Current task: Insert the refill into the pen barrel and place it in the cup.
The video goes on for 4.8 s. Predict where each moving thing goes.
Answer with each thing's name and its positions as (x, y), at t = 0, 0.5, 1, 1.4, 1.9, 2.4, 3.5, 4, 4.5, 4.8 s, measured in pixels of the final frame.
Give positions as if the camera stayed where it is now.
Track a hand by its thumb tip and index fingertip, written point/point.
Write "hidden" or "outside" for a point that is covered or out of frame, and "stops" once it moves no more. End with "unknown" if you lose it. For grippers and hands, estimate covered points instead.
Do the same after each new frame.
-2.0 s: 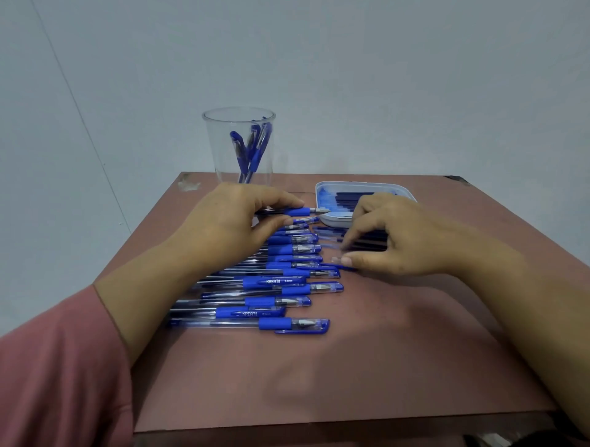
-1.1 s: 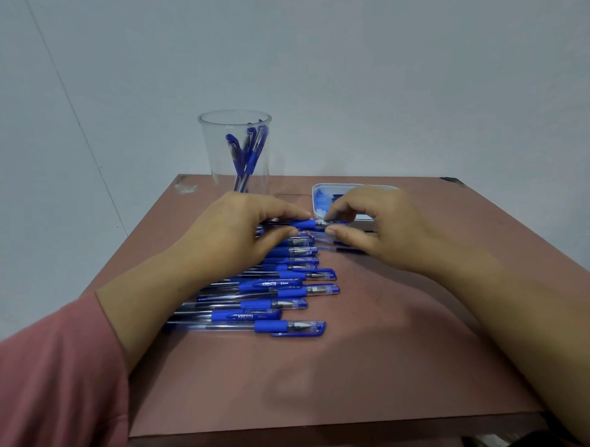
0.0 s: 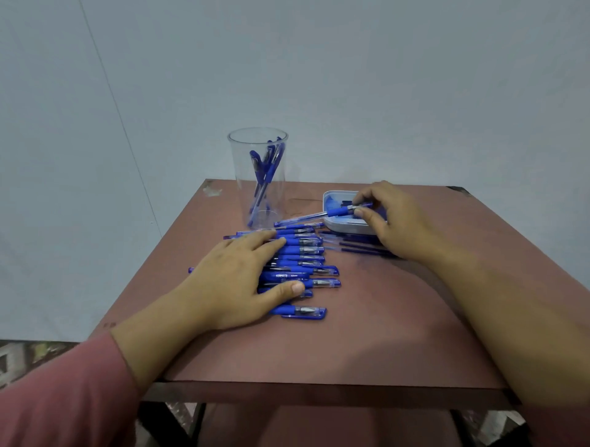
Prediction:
blue gel pen: (323, 214) (327, 117) (264, 177) (264, 177) (264, 177) (264, 177) hidden hidden hidden hidden
blue gel pen: hidden hidden hidden hidden (271, 266) (284, 245) (293, 221) (290, 220) (279, 223) (270, 218)
clear pen cap with blue clip: (360, 207) (376, 116) (274, 131) hidden hidden hidden hidden hidden hidden hidden
clear pen cap with blue clip: hidden hidden hidden hidden (315, 264) (325, 238) (335, 212) (331, 219) (344, 214) (348, 232)
silver pen nose cone: hidden hidden hidden hidden hidden hidden hidden hidden (321, 217) (308, 212)
left hand: (299, 283)/(289, 232) (295, 280)/(286, 235) (294, 275)/(286, 235) (293, 276)/(287, 235) (293, 276)/(287, 238) (292, 267)/(285, 224) (323, 228)/(321, 209) (314, 220)/(322, 207) (307, 222)/(323, 211) (293, 220)/(306, 205)
right hand: (357, 210)/(353, 206) (369, 117)/(370, 110) (285, 123)/(286, 119) (311, 191)/(310, 180) (304, 267)/(302, 259) (328, 235)/(330, 242) (327, 217)/(330, 207) (327, 220)/(329, 213) (340, 217)/(341, 208) (350, 237)/(347, 228)

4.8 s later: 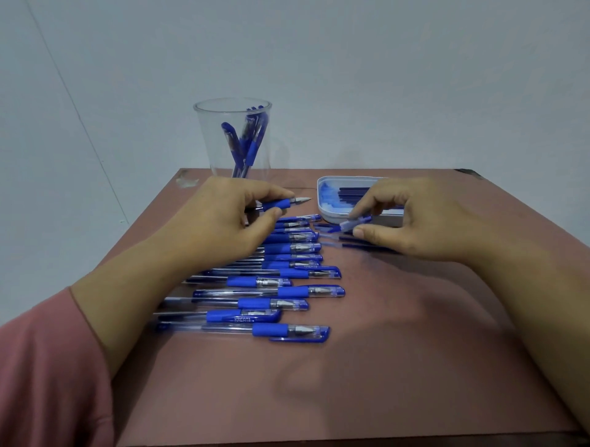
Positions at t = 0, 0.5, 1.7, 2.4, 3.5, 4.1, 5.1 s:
blue gel pen: (252, 209) (263, 214) (269, 219) (267, 217) (256, 211) (259, 216) (255, 216)
clear pen cap with blue clip: (351, 224) (347, 262) (355, 267) stops
silver pen nose cone: (301, 200) (320, 212) (330, 216) (328, 216) (333, 254) (337, 260) (337, 260)
blue ink refill: hidden hidden hidden hidden hidden (274, 215) (374, 211)
left hand: (282, 211)/(297, 192) (294, 221)/(312, 194) (306, 226)/(321, 201) (307, 226)/(322, 199) (287, 217)/(301, 192) (298, 224)/(316, 198) (290, 223)/(304, 201)
right hand: (353, 230)/(350, 219) (348, 262)/(347, 251) (327, 213)/(324, 213) (329, 207)/(326, 218) (334, 249)/(318, 253) (321, 216)/(318, 210) (380, 213)/(370, 210)

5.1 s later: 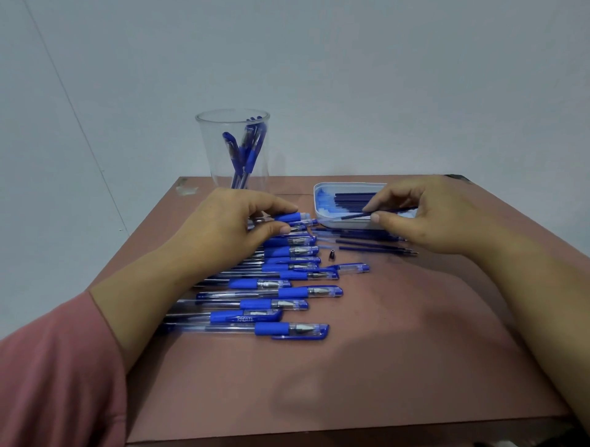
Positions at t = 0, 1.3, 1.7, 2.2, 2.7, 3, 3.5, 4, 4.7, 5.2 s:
silver pen nose cone: (332, 255) (332, 255) (332, 255) (332, 255) (332, 255) (332, 255) (332, 255) (332, 255) (332, 255) (330, 214)
blue ink refill: (369, 214) (374, 258) stops
blue ink refill: hidden hidden (368, 208) (369, 197) (351, 209) (348, 214) (340, 211) (319, 213) (273, 216) (271, 215)
left hand: (289, 227)/(302, 206) (291, 225)/(303, 203) (290, 224)/(303, 203) (288, 222)/(299, 199) (288, 218)/(296, 196) (287, 216)/(296, 194) (292, 225)/(304, 202) stops
right hand: (374, 216)/(364, 213) (360, 212)/(355, 207) (360, 213)/(360, 208) (361, 203)/(358, 192) (350, 217)/(345, 208) (347, 224)/(342, 214) (336, 227)/(335, 204) (336, 218)/(336, 211) (337, 249)/(327, 242) (332, 215)/(331, 214)

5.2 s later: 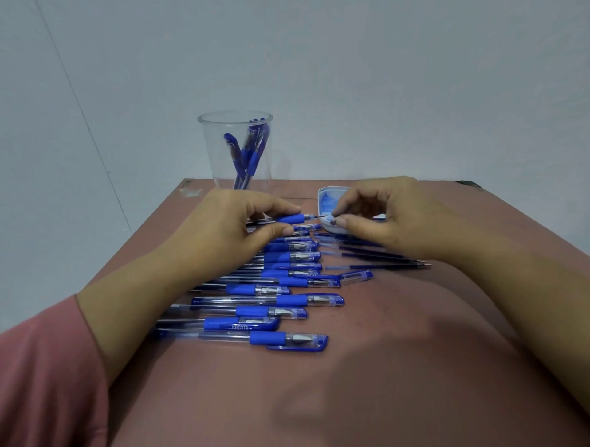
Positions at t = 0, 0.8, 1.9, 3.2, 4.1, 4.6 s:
blue gel pen: (257, 221) (261, 221) (260, 217) (258, 221) (292, 211) (338, 182)
clear pen cap with blue clip: (356, 276) (356, 276) (356, 276) (339, 224) (344, 204) (385, 165)
silver pen nose cone: (332, 219) (324, 216) (320, 214) (316, 218) hidden hidden
left hand: (292, 228)/(305, 206) (301, 230)/(312, 206) (304, 224)/(316, 199) (294, 230)/(309, 207) (317, 248)/(300, 187) (309, 354)/(289, 230)
right hand: (335, 221)/(333, 219) (317, 227)/(318, 209) (320, 213)/(320, 210) (342, 222)/(340, 221) (331, 207)/(330, 202) (371, 166)/(371, 160)

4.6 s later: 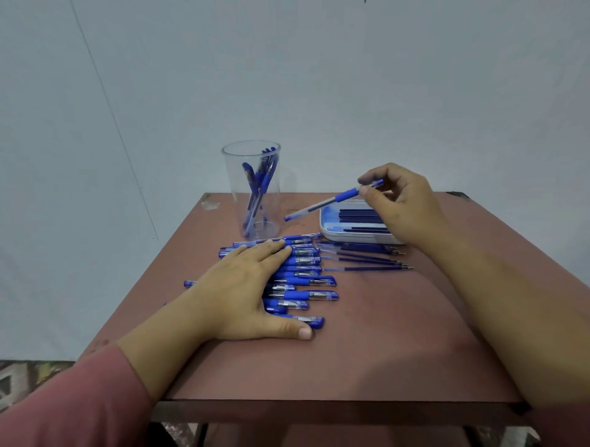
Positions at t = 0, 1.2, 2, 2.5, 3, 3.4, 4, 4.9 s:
blue gel pen: (334, 200) (256, 188) stops
blue gel pen: hidden (267, 251) (271, 261) (280, 241) (290, 232) (285, 233) (271, 233) (276, 239)
clear pen cap with blue clip: (371, 186) (260, 156) stops
clear pen cap with blue clip: hidden (304, 250) (311, 260) (323, 235) (333, 223) (325, 227) (337, 256) (341, 267)
left hand: (308, 332)/(294, 239) (304, 331)/(294, 238) (306, 332)/(293, 239) (311, 259)/(302, 217) (321, 237)/(324, 219) (313, 232)/(320, 222) (297, 238)/(312, 220) (307, 244)/(317, 227)
right hand: (360, 187)/(359, 183) (316, 229)/(309, 219) (311, 259)/(311, 256) (326, 231)/(324, 231) (329, 226)/(328, 219) (325, 226)/(324, 221) (336, 254)/(339, 252) (319, 244)/(323, 236)

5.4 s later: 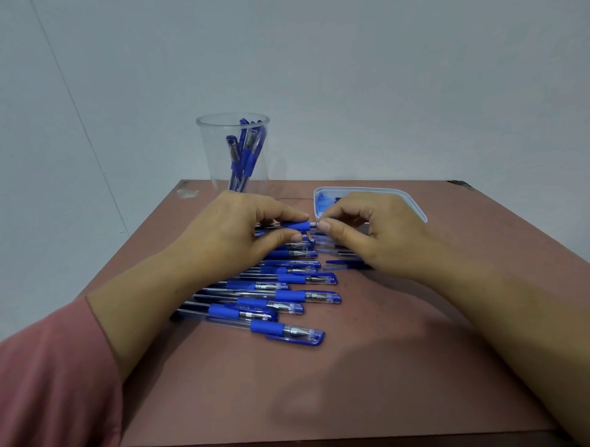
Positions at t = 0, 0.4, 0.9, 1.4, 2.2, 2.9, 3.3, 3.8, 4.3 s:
blue gel pen: (264, 227) (264, 230) (262, 229) (252, 219) (256, 224) (257, 226) (254, 222) stops
silver pen nose cone: (321, 224) (320, 226) (318, 225) (332, 229) (324, 252) stops
blue ink refill: hidden hidden hidden hidden (270, 224) (337, 221) (360, 211) (361, 230) (366, 245)
left hand: (301, 235)/(314, 214) (302, 236)/(315, 215) (302, 234)/(316, 214) (285, 220)/(292, 208) (292, 226)/(302, 211) (294, 229)/(306, 213) (288, 224)/(298, 210) (286, 220)/(293, 205) (286, 224)/(296, 209)
right hand: (317, 223)/(314, 227) (314, 227)/(314, 229) (312, 228)/(310, 218) (336, 227)/(322, 222) (318, 222)/(317, 209) (336, 225)/(326, 212) (365, 211)/(352, 209) (367, 231)/(357, 229) (369, 213)/(360, 208)

